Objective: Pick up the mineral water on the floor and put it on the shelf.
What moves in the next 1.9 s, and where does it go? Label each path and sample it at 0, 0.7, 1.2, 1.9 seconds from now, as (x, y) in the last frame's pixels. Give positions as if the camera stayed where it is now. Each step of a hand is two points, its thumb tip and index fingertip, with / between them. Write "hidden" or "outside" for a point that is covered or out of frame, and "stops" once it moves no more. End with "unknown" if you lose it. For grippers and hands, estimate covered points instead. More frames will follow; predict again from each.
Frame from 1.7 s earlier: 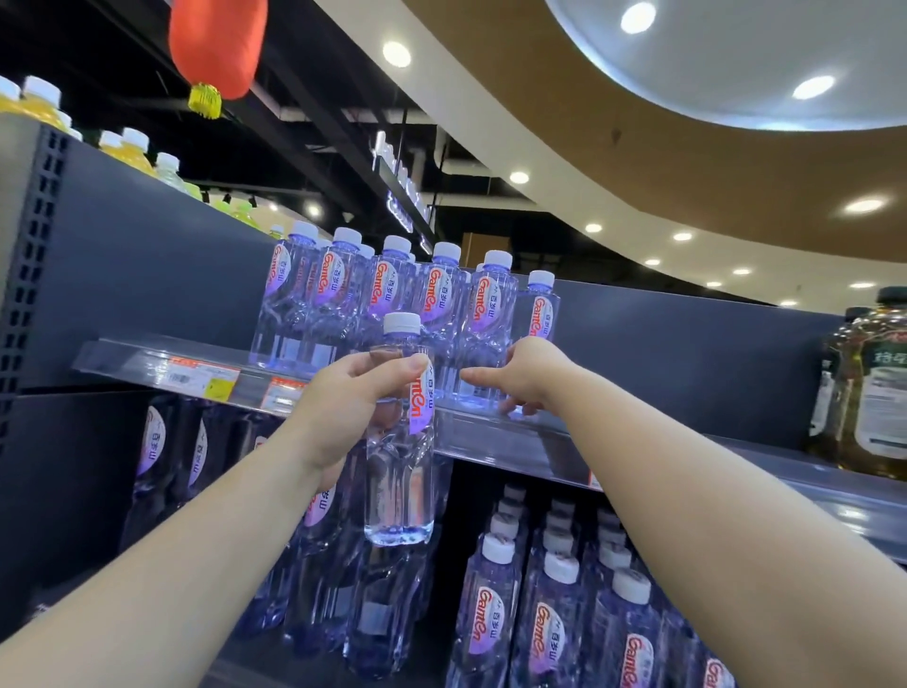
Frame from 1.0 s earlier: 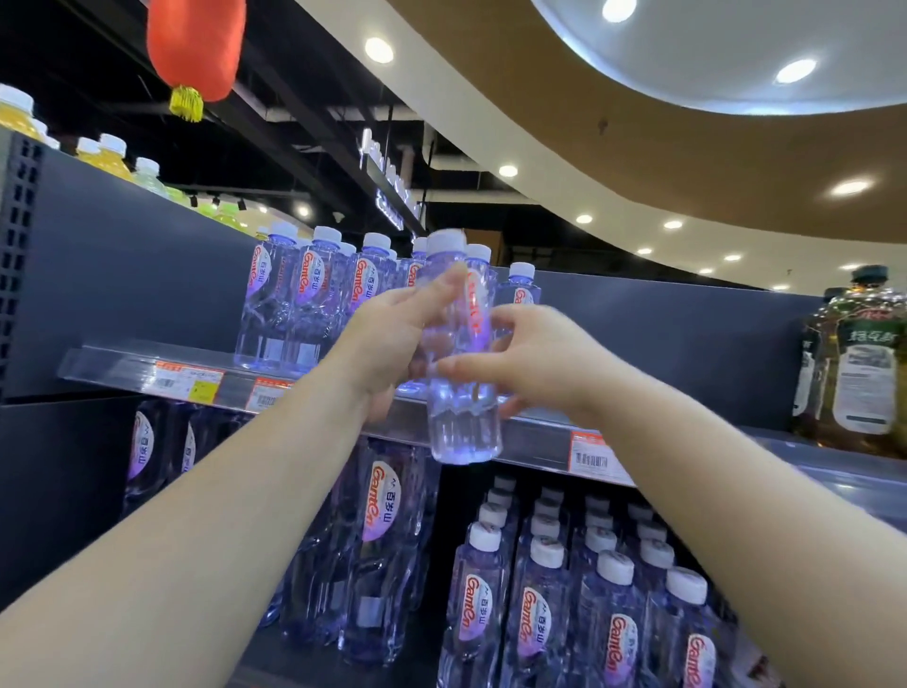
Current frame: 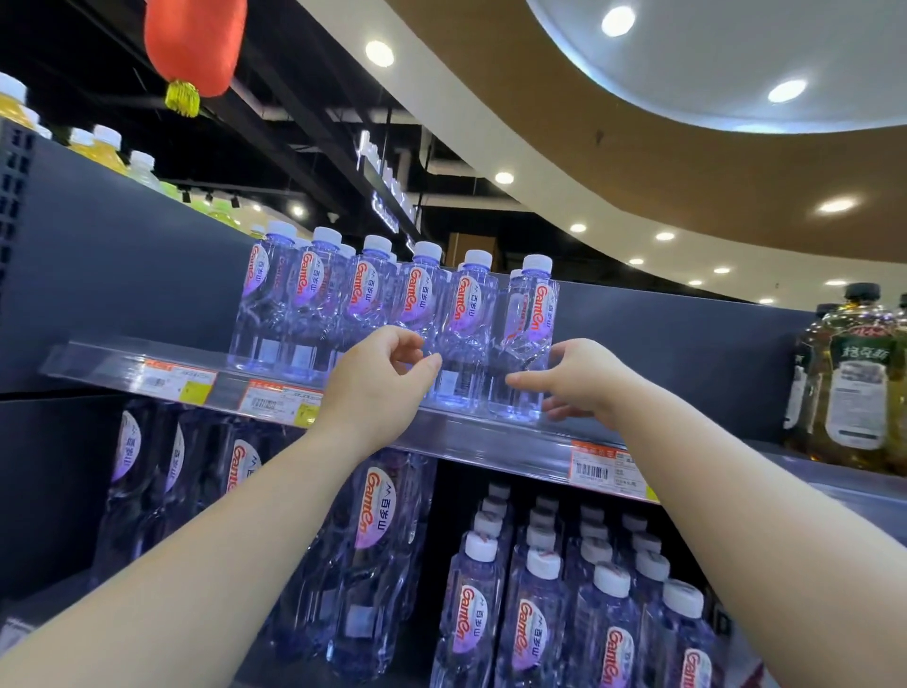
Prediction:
left hand: (434, 351)/(425, 344) (441, 403)/(413, 389) (427, 421)/(410, 405) (461, 610)/(448, 542)
right hand: (506, 378)/(531, 379) (495, 375)/(529, 378) (492, 376)/(533, 384) (611, 536)/(607, 528)

